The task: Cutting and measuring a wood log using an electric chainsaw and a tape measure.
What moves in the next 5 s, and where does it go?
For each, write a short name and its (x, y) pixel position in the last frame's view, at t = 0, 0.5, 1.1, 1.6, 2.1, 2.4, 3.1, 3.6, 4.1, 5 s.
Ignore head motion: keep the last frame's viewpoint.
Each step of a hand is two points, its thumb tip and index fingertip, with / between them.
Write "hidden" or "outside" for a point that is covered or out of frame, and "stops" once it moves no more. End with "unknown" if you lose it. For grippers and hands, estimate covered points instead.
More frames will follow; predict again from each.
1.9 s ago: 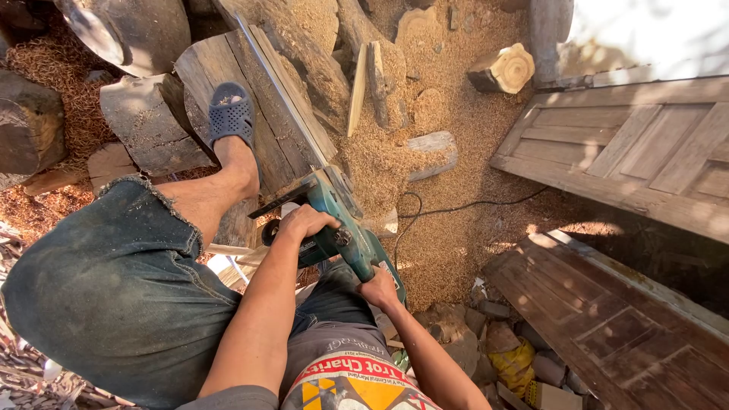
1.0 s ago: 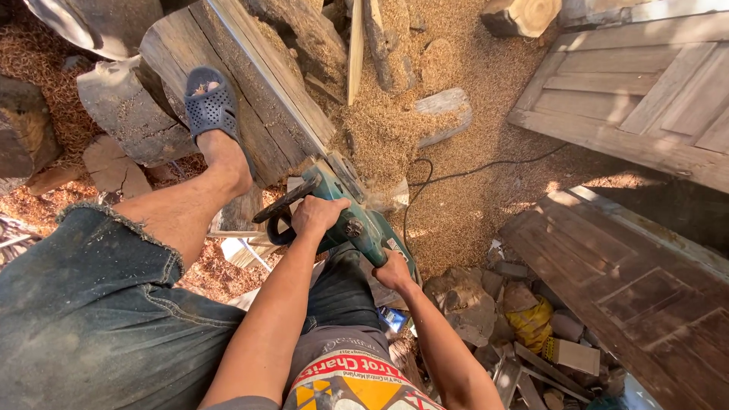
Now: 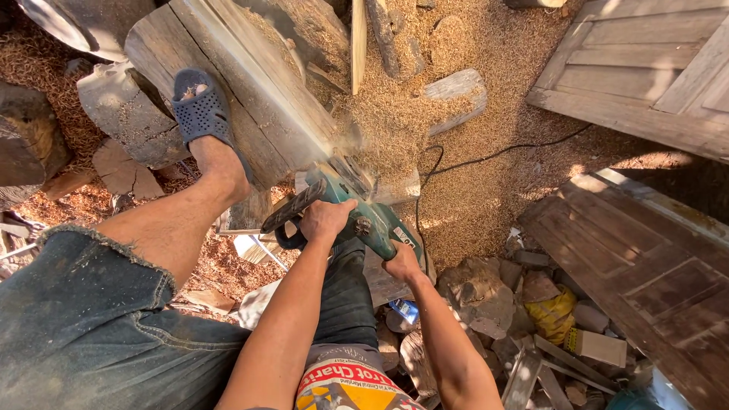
green electric chainsaw: (353, 212) (351, 210) (348, 209) (347, 209) (349, 221) (328, 208) (325, 205) (332, 219) (308, 192) (323, 201)
left hand: (356, 204)/(330, 212) (351, 201)/(325, 212) (345, 197)/(317, 207) (345, 199)/(319, 209) (352, 228)/(319, 228) (303, 214)/(295, 203) (297, 211)/(289, 203) (305, 225)/(297, 218) (277, 193)/(267, 183) (296, 201)/(288, 195)
right hand: (387, 263)/(382, 247) (386, 264)/(384, 254) (380, 263)/(380, 254) (378, 265)/(380, 254) (375, 293)/(388, 278) (349, 282)/(371, 272) (353, 289)/(370, 275) (360, 307)/(376, 295) (333, 274)/(354, 261) (352, 276)/(365, 266)

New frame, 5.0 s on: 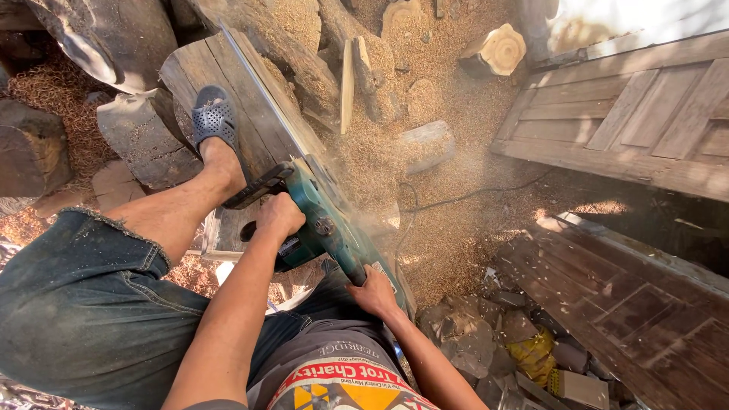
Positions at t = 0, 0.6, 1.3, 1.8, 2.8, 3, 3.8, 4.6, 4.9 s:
left hand: (297, 215)/(289, 210) (307, 220)/(299, 216) stops
right hand: (346, 286)/(358, 278) (357, 286)/(363, 278) (357, 286)/(362, 278) (356, 286)/(362, 281) (355, 289)/(361, 285) (353, 290)/(360, 285) (359, 293)/(362, 285) stops

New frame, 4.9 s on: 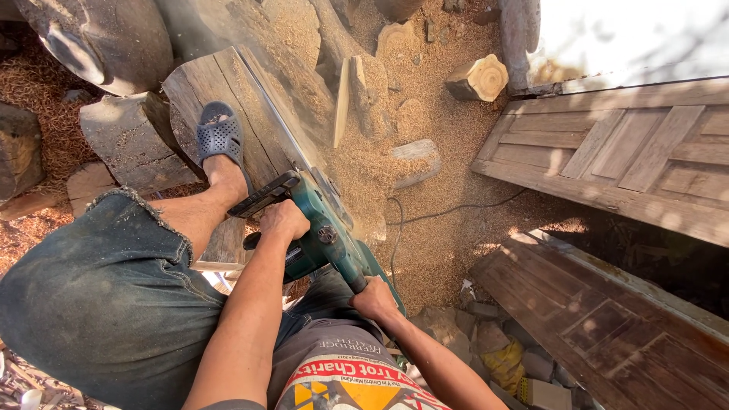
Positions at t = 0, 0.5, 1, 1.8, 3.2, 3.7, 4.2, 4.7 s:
green electric chainsaw: (325, 223) (325, 222) (326, 220) (325, 220) (332, 227) (346, 234) stops
left hand: (301, 224)/(293, 219) (302, 224)/(293, 217) (301, 222)/(292, 217) (301, 222)/(293, 216) (309, 228)/(301, 224) (348, 225)/(315, 232) (347, 222)/(320, 232) (345, 221)/(321, 232)
right hand: (350, 301)/(357, 293) (348, 301)/(358, 293) (349, 300)/(359, 290) (352, 300)/(363, 292) (350, 294)/(370, 281) (373, 292)/(376, 284) (379, 289)/(377, 281) (372, 294)/(374, 288)

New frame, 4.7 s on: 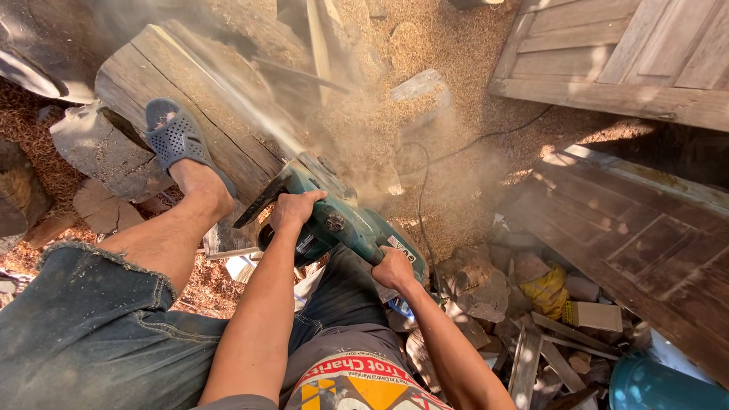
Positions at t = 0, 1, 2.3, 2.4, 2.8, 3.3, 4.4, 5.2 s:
left hand: (324, 194)/(304, 208) (324, 193)/(287, 205) (322, 195)/(298, 211) (322, 194)/(296, 210) (324, 198)/(297, 212) (319, 195)/(300, 209) (321, 202)/(294, 215) (317, 205)/(287, 217)
right hand: (370, 263)/(373, 256) (373, 255)/(368, 238) (373, 260)/(366, 248) (373, 256)/(367, 244) (371, 254)/(364, 239) (374, 262)/(366, 251) (369, 270)/(361, 260) (361, 258)/(355, 249)

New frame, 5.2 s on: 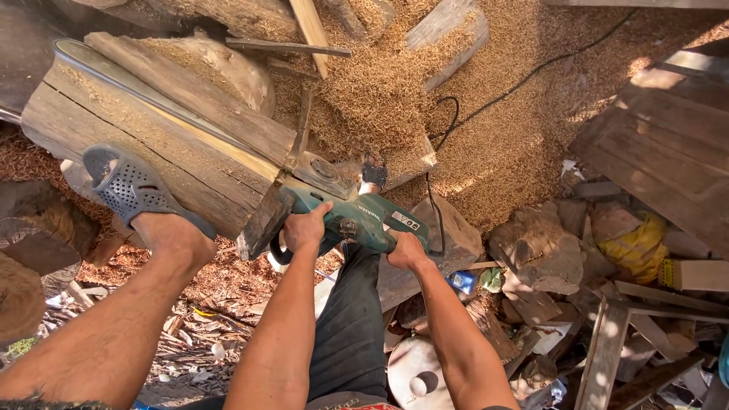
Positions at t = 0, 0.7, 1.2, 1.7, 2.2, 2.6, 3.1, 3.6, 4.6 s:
right hand: (392, 250)/(385, 240) (392, 259)/(387, 246) (392, 261)/(386, 246) (398, 266)/(388, 249) (397, 261)/(385, 242) (392, 253)/(382, 239) (392, 255)/(383, 240) (389, 261)/(380, 238) (389, 261)/(379, 243)

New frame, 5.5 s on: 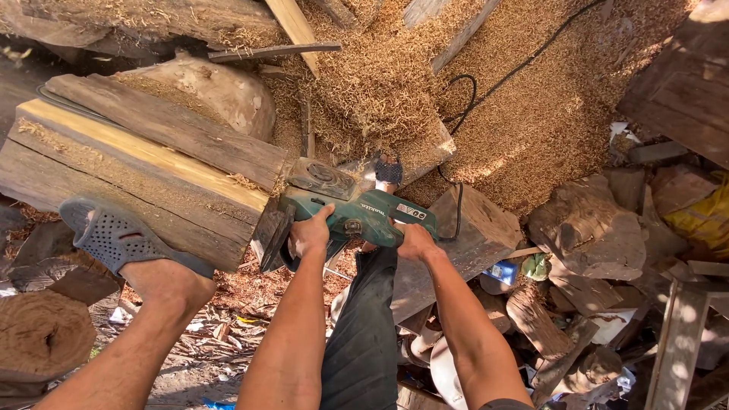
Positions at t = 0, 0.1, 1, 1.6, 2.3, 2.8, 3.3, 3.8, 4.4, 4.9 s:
left hand: (333, 206)/(314, 227) (332, 206)/(315, 225) (323, 208)/(304, 224) (327, 206)/(302, 224) (326, 205)/(297, 227) (326, 207)/(308, 228) (325, 209)/(304, 230) (322, 208)/(303, 222) stops
right hand: (404, 248)/(392, 231) (404, 247)/(391, 230) (398, 262)/(389, 240) (398, 262)/(389, 242) (400, 253)/(384, 222) (400, 251)/(382, 225) (395, 247)/(382, 225) (394, 247)/(381, 222) (394, 250)/(382, 232) (391, 253)/(381, 227)

